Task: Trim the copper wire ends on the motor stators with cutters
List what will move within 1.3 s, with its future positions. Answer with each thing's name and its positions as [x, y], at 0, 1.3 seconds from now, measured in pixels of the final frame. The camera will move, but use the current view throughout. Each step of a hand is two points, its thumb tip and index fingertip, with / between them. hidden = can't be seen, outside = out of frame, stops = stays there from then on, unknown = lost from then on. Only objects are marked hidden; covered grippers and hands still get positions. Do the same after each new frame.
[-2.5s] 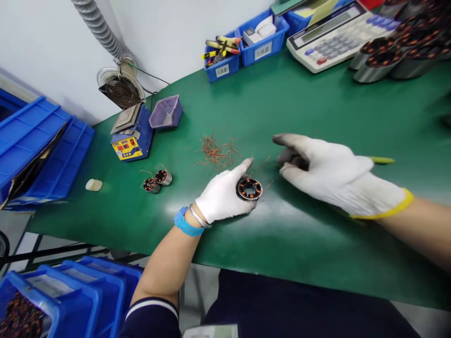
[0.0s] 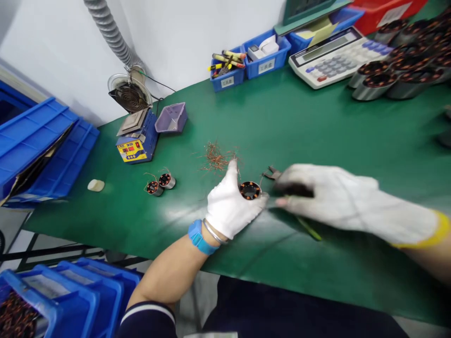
motor stator with copper windings: [249, 192] [267, 206]
left hand: [264, 195]/[230, 159] [248, 174]/[229, 158]
right hand: [272, 204]/[272, 190] [267, 213]/[260, 198]

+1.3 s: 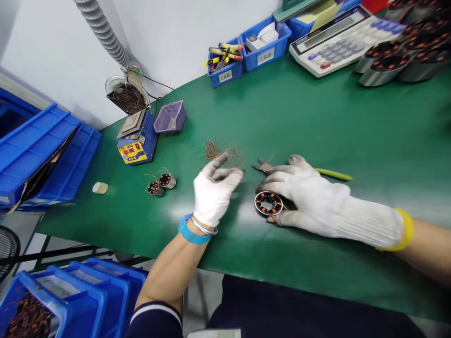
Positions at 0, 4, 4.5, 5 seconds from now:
green-handled cutters: [289, 172] [289, 172] [289, 172] [307, 179]
left hand: [247, 172]/[227, 156] [283, 205]/[242, 163] [277, 193]/[249, 163] [272, 191]/[256, 163]
right hand: [269, 211]/[261, 195] [270, 185]/[269, 191] [318, 207]/[316, 155] [333, 185]/[318, 168]

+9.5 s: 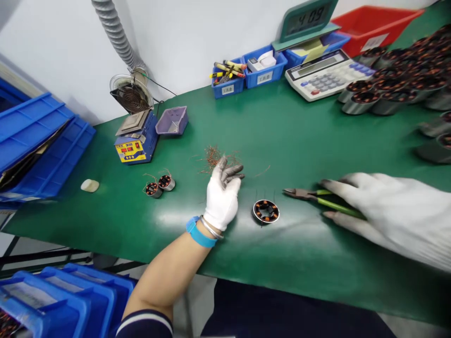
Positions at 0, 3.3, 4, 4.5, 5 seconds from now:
motor stator with copper windings: [166, 182] [268, 200] [268, 203] [271, 206] [272, 211]
left hand: [240, 177]/[226, 159] [292, 225]/[249, 165] [278, 211]/[259, 195] [281, 215]/[263, 197] [272, 220]/[277, 202]

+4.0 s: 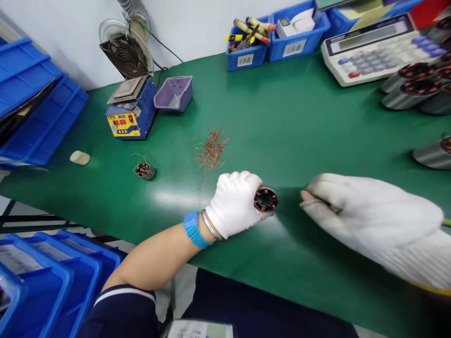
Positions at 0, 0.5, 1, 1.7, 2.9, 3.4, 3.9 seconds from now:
motor stator with copper windings: [266, 200] [268, 204] [269, 210] stops
left hand: [275, 210]/[257, 190] [277, 214]/[261, 192] [266, 218]/[275, 200] [280, 225]/[256, 203] [280, 228]/[260, 205] [283, 245]/[265, 181] [232, 191]/[244, 177]
right hand: [297, 197]/[311, 208] [289, 196]/[288, 199] [291, 184]/[290, 190] [304, 188]/[311, 204] [286, 193]/[289, 199] unknown

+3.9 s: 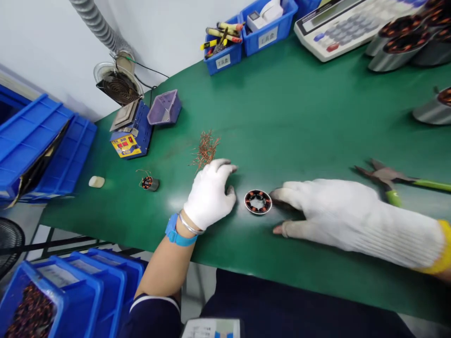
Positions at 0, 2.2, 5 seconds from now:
motor stator with copper windings: [258, 202] [273, 206] hidden
left hand: [227, 189]/[236, 174] [274, 211]/[276, 204] [279, 206]/[270, 190]
right hand: [273, 223]/[283, 206] [294, 198]/[282, 202] unknown

